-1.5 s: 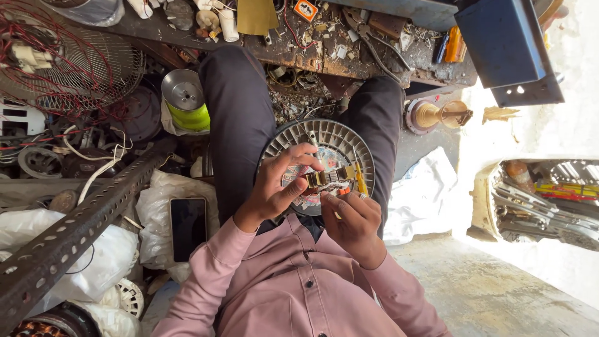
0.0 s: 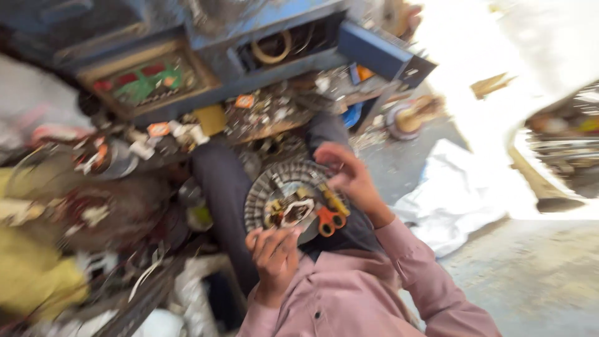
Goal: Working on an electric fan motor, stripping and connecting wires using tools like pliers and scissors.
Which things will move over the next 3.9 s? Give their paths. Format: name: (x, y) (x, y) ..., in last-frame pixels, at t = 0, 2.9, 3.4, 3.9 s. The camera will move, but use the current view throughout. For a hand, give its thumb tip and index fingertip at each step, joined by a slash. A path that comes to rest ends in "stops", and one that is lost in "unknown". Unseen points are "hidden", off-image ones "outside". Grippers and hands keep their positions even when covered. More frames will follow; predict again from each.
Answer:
small electric motor with shaft: (290, 210) hidden (312, 226) (314, 214)

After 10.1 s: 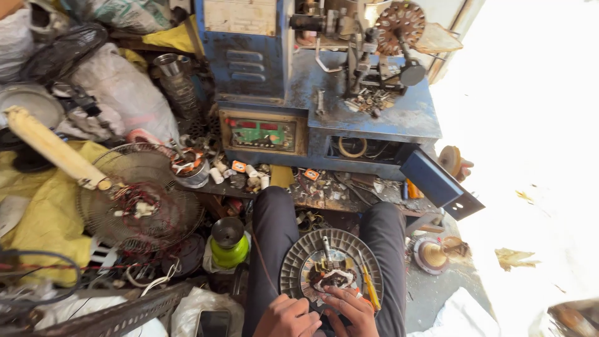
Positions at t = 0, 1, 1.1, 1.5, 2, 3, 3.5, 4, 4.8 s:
small electric motor with shaft: (332, 275) (333, 275) (335, 274) (334, 275) (334, 273) (334, 272) (343, 268) (341, 262) (340, 267)
thin wire strand: (266, 270) (263, 268) (264, 268) (264, 265) (265, 263) (268, 261) hidden hidden (288, 209)
left hand: (320, 326)/(315, 319) (317, 321)/(312, 315) (317, 322)/(312, 316) (317, 320)/(314, 315) (319, 319)/(315, 314) (320, 315)/(315, 313) (351, 252)/(350, 252) (348, 241)/(344, 237) (337, 241)/(332, 239)
right hand: (326, 311)/(325, 298) (329, 313)/(328, 298) (329, 313)/(327, 298) (330, 312)/(328, 298) (330, 312)/(326, 296) (329, 307)/(327, 293) (351, 283)/(346, 282) (352, 279)/(355, 275) (363, 287)/(367, 288)

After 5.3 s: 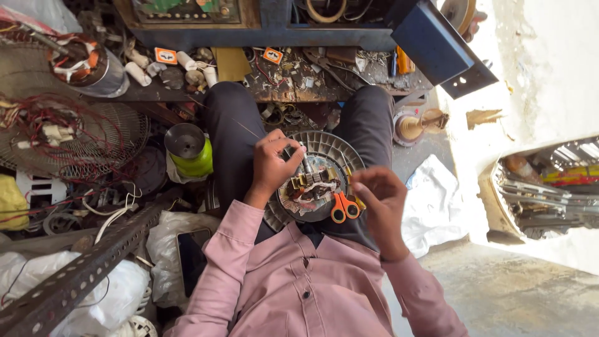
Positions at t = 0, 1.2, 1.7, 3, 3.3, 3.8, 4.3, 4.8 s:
small electric motor with shaft: (314, 183) (320, 177) (325, 178) (329, 177) (316, 172) (310, 174) (314, 183) (312, 184)
thin wire strand: (248, 129) hidden (269, 131) hidden hidden hidden (249, 137) (246, 140)
left hand: (302, 147)/(297, 146) (319, 152)/(314, 148) (320, 149)/(316, 148) (320, 152)/(315, 150) (309, 161)/(304, 156) (301, 152)/(295, 151) (304, 145)/(297, 145) (300, 145)/(294, 144)
right hand: (359, 183)/(366, 178) (329, 189)/(327, 172) (335, 186)/(337, 172) (348, 187)/(344, 168) (334, 175)/(326, 170) (314, 179)/(315, 166) (366, 174)/(408, 141) (538, 164)/outside

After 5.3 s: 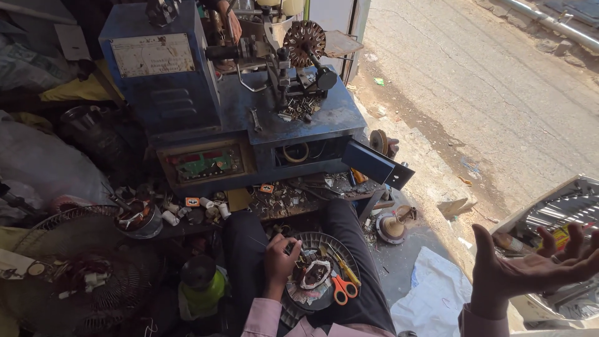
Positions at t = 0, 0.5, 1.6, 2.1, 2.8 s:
small electric motor with shaft: (313, 270) (311, 271) (325, 270) (325, 273) (321, 275)
right hand: (473, 225)/(591, 255) (409, 236)/(485, 225) (495, 273)/(568, 277) (470, 304)/(527, 303) (462, 293)/(516, 293)

